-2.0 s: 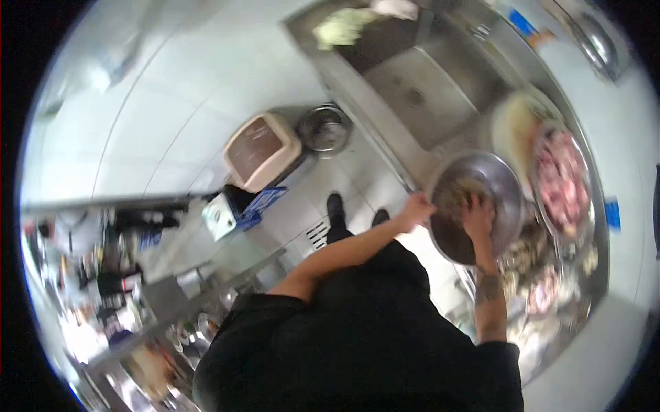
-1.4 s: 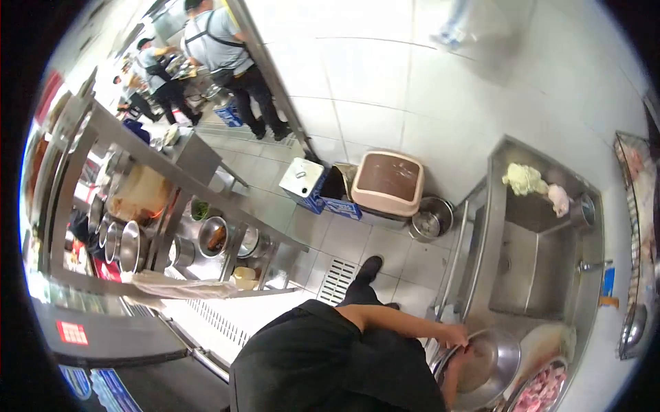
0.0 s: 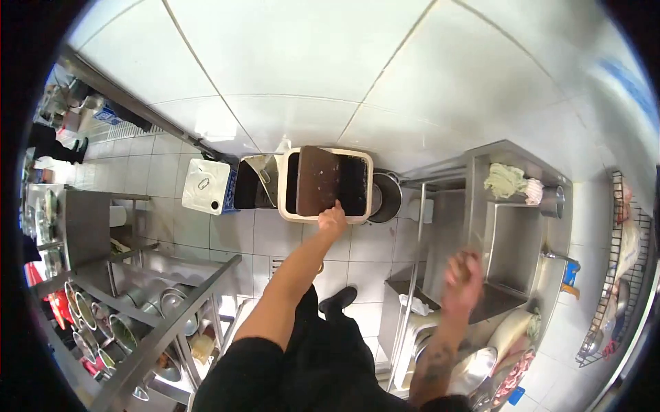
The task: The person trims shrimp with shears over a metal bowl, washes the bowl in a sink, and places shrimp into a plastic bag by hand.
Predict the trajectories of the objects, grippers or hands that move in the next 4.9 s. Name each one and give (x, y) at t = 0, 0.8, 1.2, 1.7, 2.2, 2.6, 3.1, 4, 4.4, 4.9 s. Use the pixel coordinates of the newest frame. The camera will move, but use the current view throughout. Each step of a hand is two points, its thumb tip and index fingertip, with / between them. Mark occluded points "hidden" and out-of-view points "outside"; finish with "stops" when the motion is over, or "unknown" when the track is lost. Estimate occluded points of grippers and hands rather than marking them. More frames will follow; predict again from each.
large steel bowl: (473, 372) (473, 372) (473, 372) (473, 372) (473, 372) (473, 372) (462, 372) (504, 262) (498, 239) (515, 250)
brown trash bin swing lid: (318, 181) (306, 169) (320, 177) (325, 185) (324, 186) (318, 181) (334, 190) stops
small clump of shrimp trimmings: hidden hidden hidden (454, 362) (483, 302) (379, 183) hidden hidden hidden hidden
left hand: (341, 219)/(335, 200) (320, 223)/(319, 211) (329, 233)/(327, 211) (324, 232)/(325, 206) (334, 237)/(339, 212) (333, 231)/(335, 209) (432, 313)/(431, 305) (495, 227)/(500, 216) (488, 221)/(492, 207) (521, 233)/(517, 224)
right hand: (472, 261)/(470, 249) (457, 334)/(461, 329) (463, 365)/(467, 366) (452, 362)/(452, 357) (486, 296)/(486, 291) (377, 193)/(380, 189) (454, 398)/(453, 403) (497, 296)/(493, 290) (487, 261)/(488, 256) (511, 286)/(509, 286)

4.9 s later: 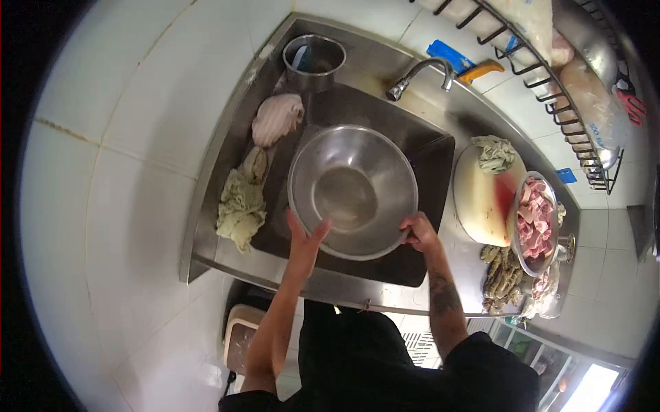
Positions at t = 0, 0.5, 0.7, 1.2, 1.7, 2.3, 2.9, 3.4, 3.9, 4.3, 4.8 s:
large steel bowl: (353, 192) (345, 189) (350, 192) (374, 186) (391, 178) (344, 167) (355, 179) (450, 191) (526, 367) (451, 387) (411, 377)
left hand: (313, 228)/(303, 213) (305, 198)/(299, 178) (312, 197)/(306, 180) (329, 202)/(325, 195) (407, 140)/(405, 136) (304, 176)/(302, 178) (321, 206)/(318, 204) (372, 87)/(381, 99) (391, 93)/(387, 80) (493, 280)/(504, 276) (450, 284)/(438, 283)
right hand: (402, 220)/(400, 227) (396, 86)/(383, 86) (389, 101)/(398, 101) (412, 166)/(409, 165) (417, 145)/(411, 136) (387, 147)/(384, 143) (397, 153)/(390, 141) (482, 247)/(488, 229) (517, 403)/(527, 398) (430, 404)/(429, 406) (404, 396)/(404, 396)

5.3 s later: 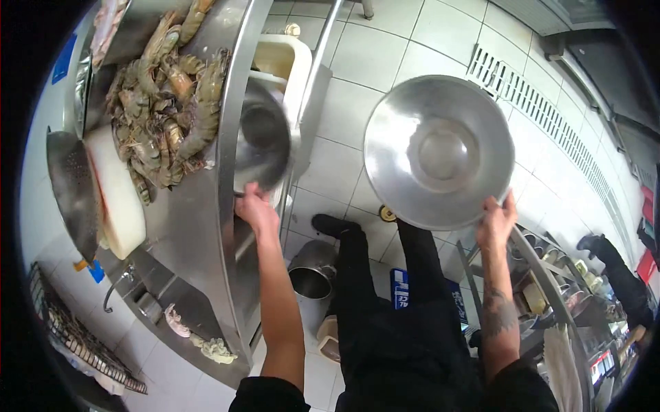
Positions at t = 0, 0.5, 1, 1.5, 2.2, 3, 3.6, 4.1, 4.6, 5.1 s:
large steel bowl: (438, 152) (407, 163) (327, 101) hidden hidden hidden hidden hidden hidden hidden
brown trash bin swing lid: (338, 354) (338, 354) (338, 354) (338, 354) (338, 354) (338, 354) (338, 354) (338, 354) (338, 354) (351, 362)
smaller steel bowl: (258, 137) (384, 160) (320, 108) hidden hidden hidden hidden hidden hidden hidden
clump of food scraps: hidden hidden hidden hidden (214, 251) (214, 251) (220, 243) (219, 252) (240, 385) (314, 368)
left hand: (252, 183)/(252, 180) (241, 166)/(247, 168) (243, 174)/(248, 172) (242, 198)/(251, 199) (225, 368)/(228, 356) (234, 356)/(235, 352) (233, 354)/(235, 352) (235, 354)/(233, 353) (305, 372)/(306, 370) (347, 372)/(348, 370)
right hand: (487, 201)/(494, 184) (461, 202)/(467, 178) (393, 124)/(393, 99) (259, 100)/(256, 90) (191, 335)/(183, 329) (222, 247)/(219, 242) (228, 240)/(226, 236) (222, 245)/(224, 244) (240, 375)/(241, 372) (322, 361)/(317, 359)

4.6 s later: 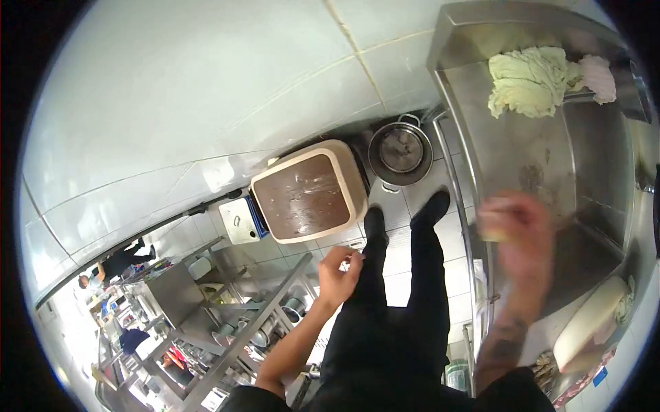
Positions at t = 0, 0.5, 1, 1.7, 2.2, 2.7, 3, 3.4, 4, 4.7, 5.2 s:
brown trash bin swing lid: (301, 197) (285, 205) (283, 207) (283, 207) (283, 207) (284, 200) (281, 213) (300, 217) (297, 197) stops
clump of food scraps: (495, 229) (318, 177) hidden hidden hidden hidden hidden hidden hidden hidden hidden
small clump of wet food scraps: hidden hidden (537, 176) (524, 181) (534, 175) (318, 190) (316, 221) hidden hidden hidden hidden
left hand: (358, 255)/(358, 254) (313, 279)/(314, 278) (361, 262)/(359, 260) (403, 258)/(400, 255) (368, 266)/(366, 263) (301, 293)/(300, 287) (279, 301)/(278, 296) (385, 331)/(384, 323) (515, 378)/(536, 363) (308, 375)/(306, 358) (236, 367)/(230, 353)
right hand: (492, 212)/(489, 199) (319, 184)/(324, 171) (549, 181)/(552, 180) (519, 177)/(521, 173) (540, 177)/(537, 177) (318, 205)/(315, 202) (324, 247)/(329, 243) (524, 386)/(525, 383) (510, 394)/(518, 390) unknown

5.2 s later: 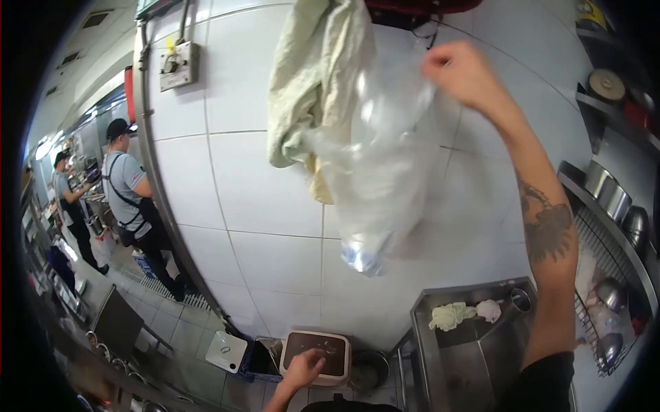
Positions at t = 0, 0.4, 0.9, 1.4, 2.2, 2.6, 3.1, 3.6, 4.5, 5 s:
clear plastic bag with blue print: (395, 144) (473, 157) (536, 283) (501, 317) (450, 384) (469, 393) outside outside outside outside
bundle of clear plastic bags: (356, 206) (356, 206) (356, 206) (383, 179) (392, 197) (488, 289) stops
left hand: (324, 362)/(322, 356) (395, 344)/(405, 325) (525, 326)/(552, 245) (425, 56)/(402, 52) (392, 198)/(396, 185) (391, 203)/(383, 180) outside outside outside outside/(489, 411)
right hand: (433, 67)/(435, 71) (533, 130)/(529, 133) (569, 269)/(570, 258) (557, 328)/(558, 318) (499, 382)/(495, 380) (511, 406)/(506, 400) outside unknown

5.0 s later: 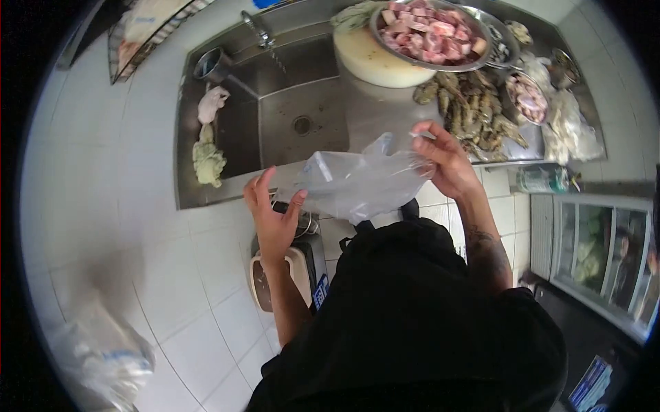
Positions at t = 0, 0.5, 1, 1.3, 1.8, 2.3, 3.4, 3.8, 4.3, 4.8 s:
clear plastic bag with blue print: (356, 183) (394, 196) (419, 162) (441, 153) (451, 108) (440, 122) (409, 155) (428, 132) (431, 120) (457, 131)
large raw shrimp: hidden (496, 153) (483, 139) (476, 133) (467, 125) (503, 106) (424, 144) (434, 135) (457, 128) (470, 119)
left hand: (297, 188)/(281, 177) (350, 171)/(352, 158) (371, 169)/(370, 152) (411, 144)/(405, 135) (440, 101)/(432, 97) (437, 111)/(428, 98) (395, 130)/(386, 113) (400, 115)/(394, 102) (387, 98)/(392, 90) (426, 112)/(413, 94)
right hand: (415, 143)/(414, 135) (437, 188)/(452, 152) (467, 132)/(468, 118) (467, 119)/(467, 102) (464, 125)/(460, 107) (503, 111)/(497, 98) (426, 147)/(427, 132) (492, 113)/(485, 93) (446, 125)/(438, 104) (497, 133)/(502, 115)

